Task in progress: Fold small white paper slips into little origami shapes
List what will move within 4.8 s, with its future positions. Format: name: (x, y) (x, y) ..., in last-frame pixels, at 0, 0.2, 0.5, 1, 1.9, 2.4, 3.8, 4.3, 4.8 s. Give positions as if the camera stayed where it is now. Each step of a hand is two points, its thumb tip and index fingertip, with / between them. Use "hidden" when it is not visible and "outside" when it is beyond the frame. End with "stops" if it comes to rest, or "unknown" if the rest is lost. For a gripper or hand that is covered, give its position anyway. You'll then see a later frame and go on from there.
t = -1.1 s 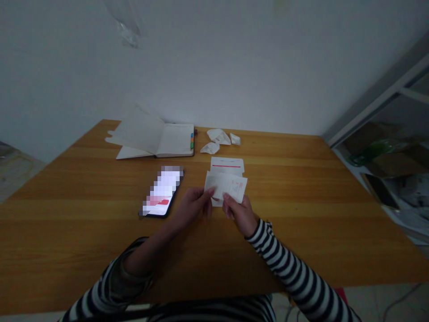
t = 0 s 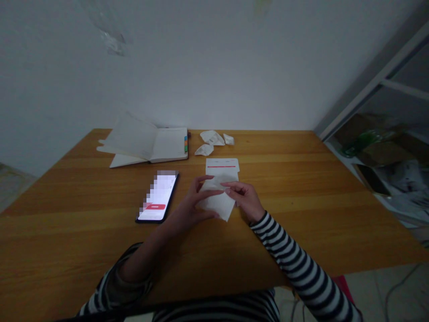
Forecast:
small white paper slip: (219, 199) (220, 198) (217, 196) (212, 197) (215, 197) (217, 199) (215, 208) (216, 202) (217, 206)
left hand: (220, 216)/(222, 193) (220, 217)/(225, 194) (217, 210)/(219, 191) (218, 208)/(217, 193) (217, 195)/(205, 202) (215, 193)/(204, 204) (213, 196)/(214, 198) stops
right hand: (225, 190)/(221, 186) (228, 187)/(222, 190) (229, 213)/(218, 187) (223, 206)/(215, 188) (218, 196)/(215, 187) (223, 191)/(217, 187) (219, 193)/(215, 190) (216, 197)/(217, 204) (217, 195)/(220, 204)

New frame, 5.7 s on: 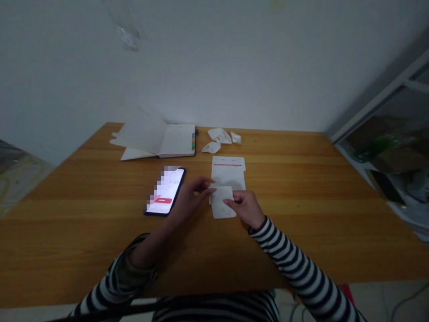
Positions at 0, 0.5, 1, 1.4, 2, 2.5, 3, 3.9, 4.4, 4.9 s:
small white paper slip: (223, 201) (221, 193) (220, 193) (225, 190) (232, 187) (232, 187) (229, 184) (231, 188) (232, 194) (232, 193)
left hand: (215, 190)/(214, 186) (204, 175)/(208, 171) (216, 187)/(222, 186) (221, 193)/(227, 188) (223, 191)/(225, 182) (225, 196)/(225, 182) (216, 186)/(222, 180) (225, 200)/(229, 194) (225, 204)/(231, 197) (223, 201)/(229, 196)
right hand: (221, 200)/(223, 206) (233, 195)/(223, 192) (228, 200)/(218, 198) (222, 193)/(225, 197) (229, 188)/(229, 194) (230, 186)/(228, 192) (228, 192)/(225, 191) (222, 196)/(226, 196) (226, 196)/(230, 199) (228, 194)/(234, 200)

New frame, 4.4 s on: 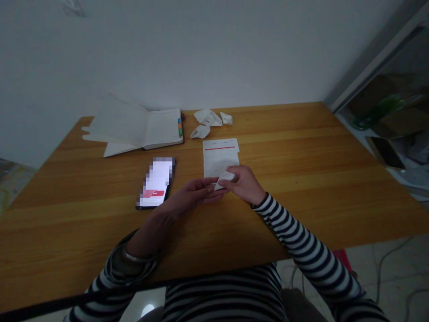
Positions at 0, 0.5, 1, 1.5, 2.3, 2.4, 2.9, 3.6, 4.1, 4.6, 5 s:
small white paper slip: (225, 179) (225, 178) (225, 177) (223, 166) (224, 167) (225, 166) (223, 169) (222, 171) (224, 171) (225, 168) (216, 182)
left hand: (218, 191)/(224, 182) (215, 187)/(222, 182) (219, 184)/(223, 175) (214, 175)/(212, 165) (215, 177)/(214, 167) (216, 177)/(215, 168) (215, 177)/(216, 170) (220, 181)/(220, 186) (217, 181)/(218, 174) (219, 184)/(217, 170) (215, 180)/(217, 184)
right hand: (219, 181)/(224, 184) (221, 179)/(228, 185) (221, 178)/(224, 184) (226, 167)/(230, 167) (226, 168)/(233, 167) (225, 168)/(233, 165) (225, 167)/(225, 164) (225, 169)/(222, 154) (224, 168)/(220, 161) (224, 170)/(230, 146) (220, 178)/(218, 180)

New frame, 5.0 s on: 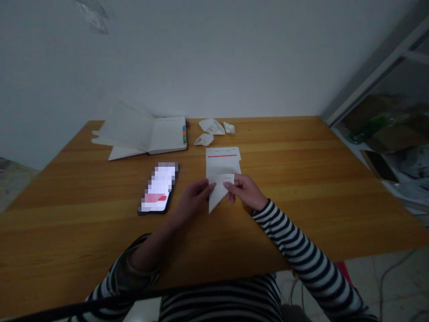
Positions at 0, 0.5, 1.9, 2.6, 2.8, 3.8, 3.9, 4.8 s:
left hand: (218, 186)/(220, 190) (209, 179)/(219, 181) (221, 189)/(221, 186) (220, 185)/(210, 171) (221, 187)/(216, 173) (213, 180)/(217, 181) (213, 179)/(217, 180) (215, 185)/(218, 185)
right hand: (224, 185)/(221, 187) (225, 188)/(224, 189) (217, 187)/(218, 182) (226, 177)/(226, 176) (229, 175)/(229, 176) (223, 192)/(206, 177) (223, 192)/(207, 177) (217, 187)/(212, 187)

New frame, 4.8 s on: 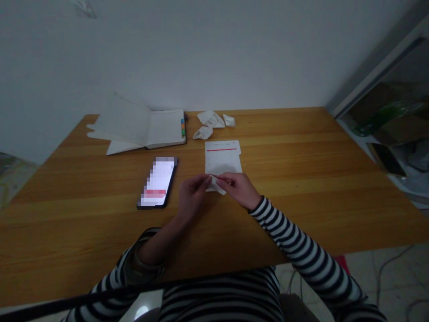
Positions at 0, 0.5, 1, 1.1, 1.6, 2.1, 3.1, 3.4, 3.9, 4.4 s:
small white paper slip: (215, 183) (214, 178) (212, 174) (210, 177) (212, 183) (218, 176) (222, 174) stops
left hand: (214, 179)/(217, 180) (208, 175)/(210, 174) (201, 165)/(213, 169) (209, 172)/(213, 170) (208, 173)/(209, 169) (214, 178)/(215, 176) (218, 178)/(208, 162) (211, 173)/(215, 164) (217, 188)/(221, 170) (220, 181)/(222, 176)
right hand: (216, 181)/(211, 182) (221, 180)/(211, 170) (225, 180)/(214, 178) (222, 182)/(213, 178) (225, 187)/(211, 183) (221, 179)/(225, 183) (222, 173)/(230, 184) stops

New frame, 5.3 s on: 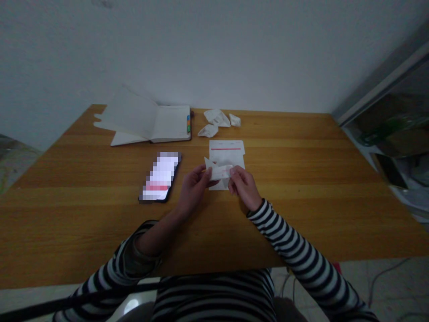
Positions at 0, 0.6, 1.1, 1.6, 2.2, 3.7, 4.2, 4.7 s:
small white paper slip: (219, 171) (222, 173) (220, 174) (218, 175) (217, 177) (221, 181) stops
left hand: (216, 169)/(218, 166) (219, 173)/(224, 169) (220, 175)/(218, 174) (213, 169)/(221, 177) (214, 178)/(216, 166) (188, 159)/(221, 161) (216, 175)/(216, 173) (218, 190)/(219, 169)
right hand: (231, 169)/(229, 180) (233, 169)/(226, 190) (224, 175)/(222, 183) (216, 188)/(219, 188) (216, 186)/(223, 184) (223, 181)/(222, 175) (225, 181)/(223, 177) (227, 192)/(221, 170)

